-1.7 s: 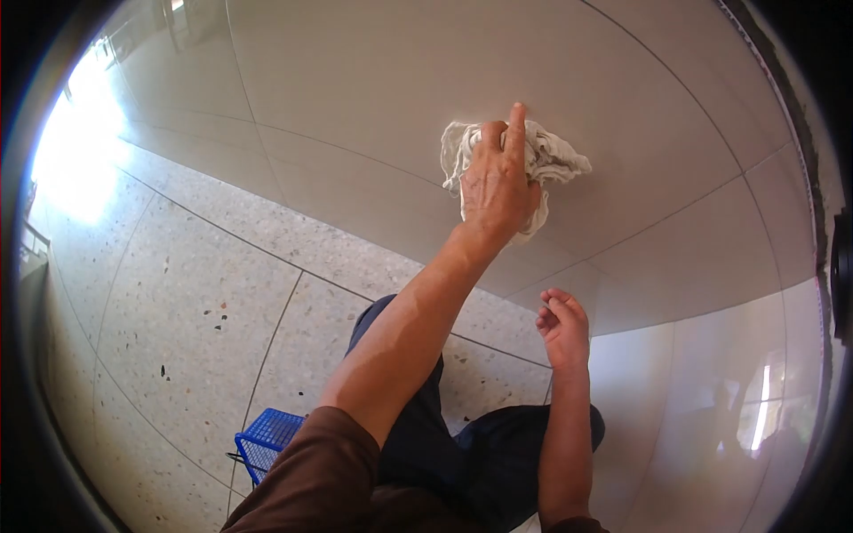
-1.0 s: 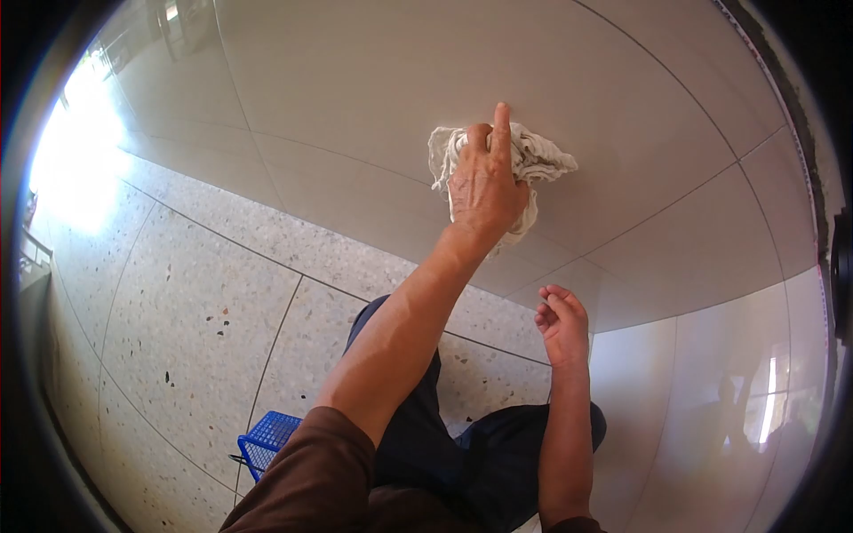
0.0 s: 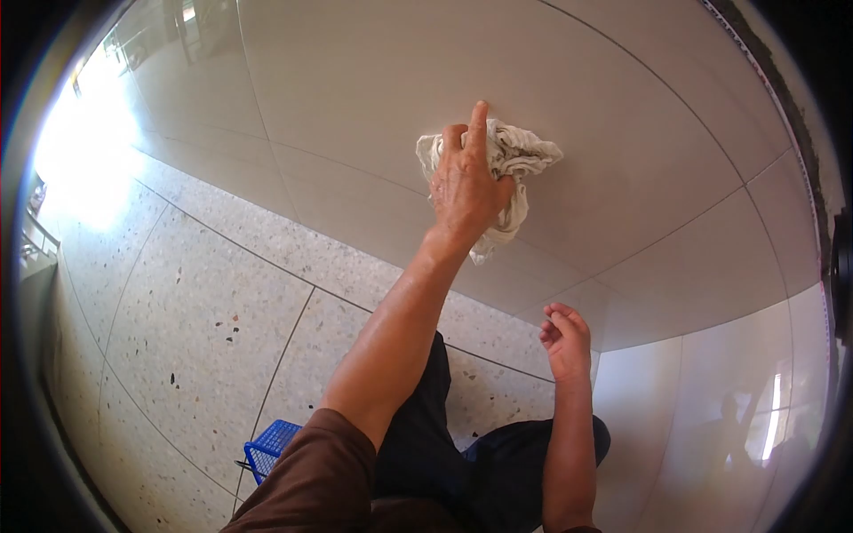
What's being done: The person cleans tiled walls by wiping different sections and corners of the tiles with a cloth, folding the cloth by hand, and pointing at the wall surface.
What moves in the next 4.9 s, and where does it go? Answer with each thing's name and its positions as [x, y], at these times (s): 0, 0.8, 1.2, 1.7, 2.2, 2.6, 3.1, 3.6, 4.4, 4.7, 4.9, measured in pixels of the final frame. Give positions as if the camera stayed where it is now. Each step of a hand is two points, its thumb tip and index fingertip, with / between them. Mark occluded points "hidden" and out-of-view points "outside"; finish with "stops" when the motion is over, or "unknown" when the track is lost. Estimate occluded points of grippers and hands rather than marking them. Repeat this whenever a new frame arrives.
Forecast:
white cleaning cloth: [496, 163] [550, 188] [558, 105] [609, 340] [581, 341] [576, 338] [576, 341] [581, 340] [585, 340] stops
left hand: [506, 178]/[482, 108] [551, 207]/[565, 177] [559, 115]/[563, 74] [624, 314]/[614, 289] [571, 232]/[588, 186] [559, 246]/[596, 203] [566, 254]/[601, 216] [565, 246]/[593, 201] [565, 246]/[595, 198] [593, 241]/[630, 205] [594, 242]/[634, 207]
right hand: [557, 313]/[554, 306] [558, 318]/[555, 310] [581, 323]/[577, 315] [647, 313]/[617, 296] [614, 315]/[600, 303] [607, 310]/[594, 300] [605, 311]/[594, 299] [610, 311]/[597, 300] [616, 316]/[602, 301] stops

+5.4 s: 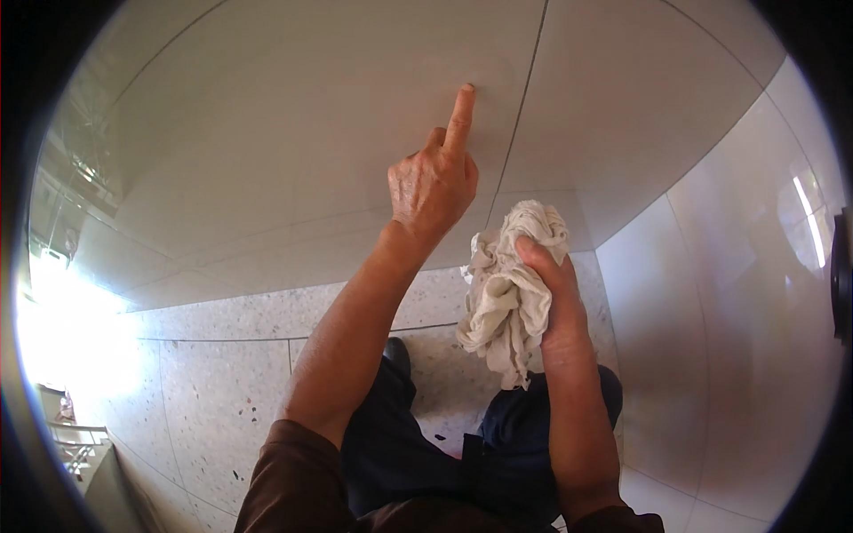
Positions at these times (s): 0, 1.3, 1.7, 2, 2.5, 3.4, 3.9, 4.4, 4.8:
white cleaning cloth: [510, 289] [512, 290] [509, 290] [509, 290] [510, 284] [506, 291] [485, 7] [268, 171] [163, 153]
left hand: [456, 156]/[464, 92] [444, 204]/[458, 143] [424, 202]/[414, 135] [421, 199]/[407, 134] [418, 203]/[409, 135] [409, 194]/[372, 142] [496, 346]/[499, 337] [499, 337]/[507, 318] [522, 322]/[524, 311]
right hand: [529, 239]/[516, 226] [526, 243]/[513, 226] [526, 242]/[510, 226] [526, 242]/[511, 224] [524, 243]/[510, 223] [519, 241]/[509, 222] outside [288, 197]/[240, 223] [172, 189]/[141, 199]

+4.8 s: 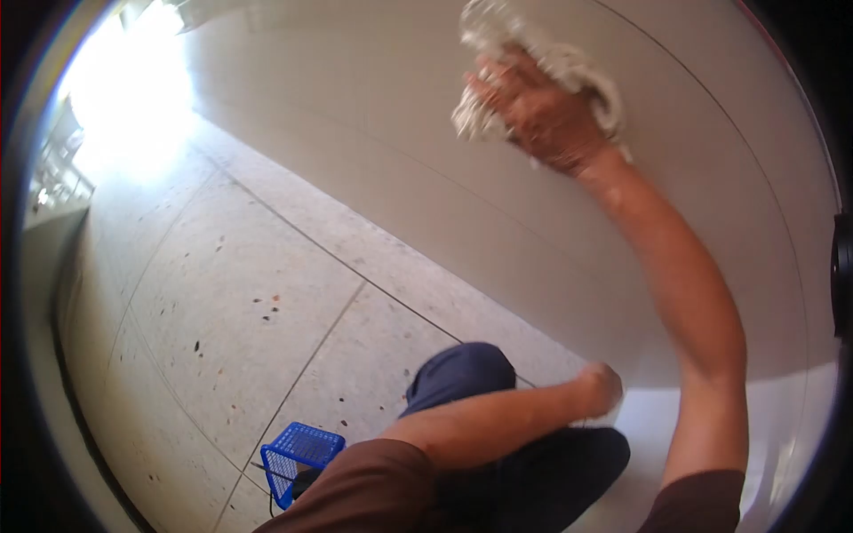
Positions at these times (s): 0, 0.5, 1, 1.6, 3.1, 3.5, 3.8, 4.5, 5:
white cleaning cloth: [536, 80] [719, 305] [686, 221] [803, 338] [590, 6] outside outside [535, 3] [358, 40]
left hand: [593, 405]/[597, 398] [596, 406]/[598, 402] [600, 395]/[603, 392] [598, 399]/[598, 393] [586, 24]/outside outside outside [519, 13]/outside [331, 8]/[361, 8]
right hand: [501, 106]/[470, 76] [707, 318]/[699, 302] [662, 233]/[652, 208] [815, 318]/[827, 334] [643, 325]/[640, 313] [701, 357]/[685, 330] unknown

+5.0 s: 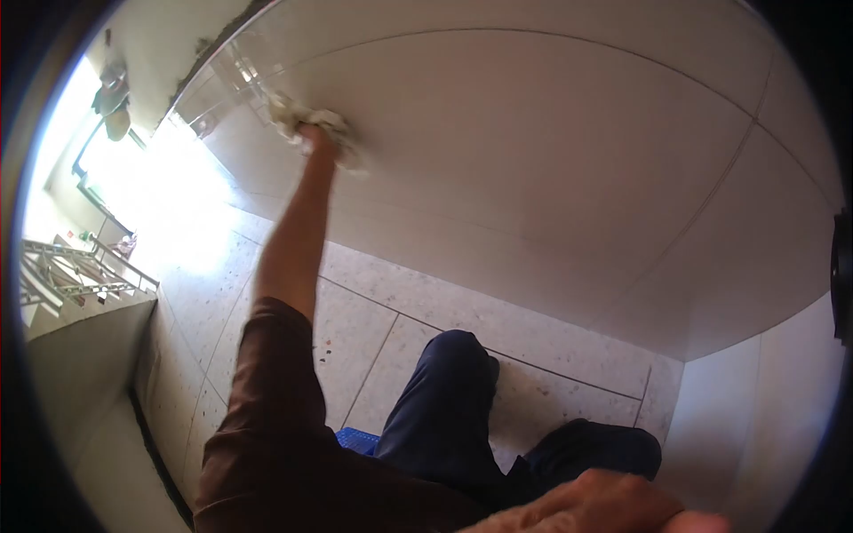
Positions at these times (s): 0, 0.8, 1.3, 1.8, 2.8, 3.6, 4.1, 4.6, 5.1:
white cleaning cloth: [317, 129] [594, 112] [612, 252] [678, 281] [606, 278] hidden [718, 408] [721, 393] [719, 387]
left hand: [286, 115]/[309, 105] [582, 125]/[576, 73] [614, 270]/[638, 280] [675, 294]/[697, 311] [611, 271]/[616, 253] [611, 377]/[629, 361] [602, 382]/[611, 370] [602, 374]/[608, 362] [604, 373]/[609, 362]

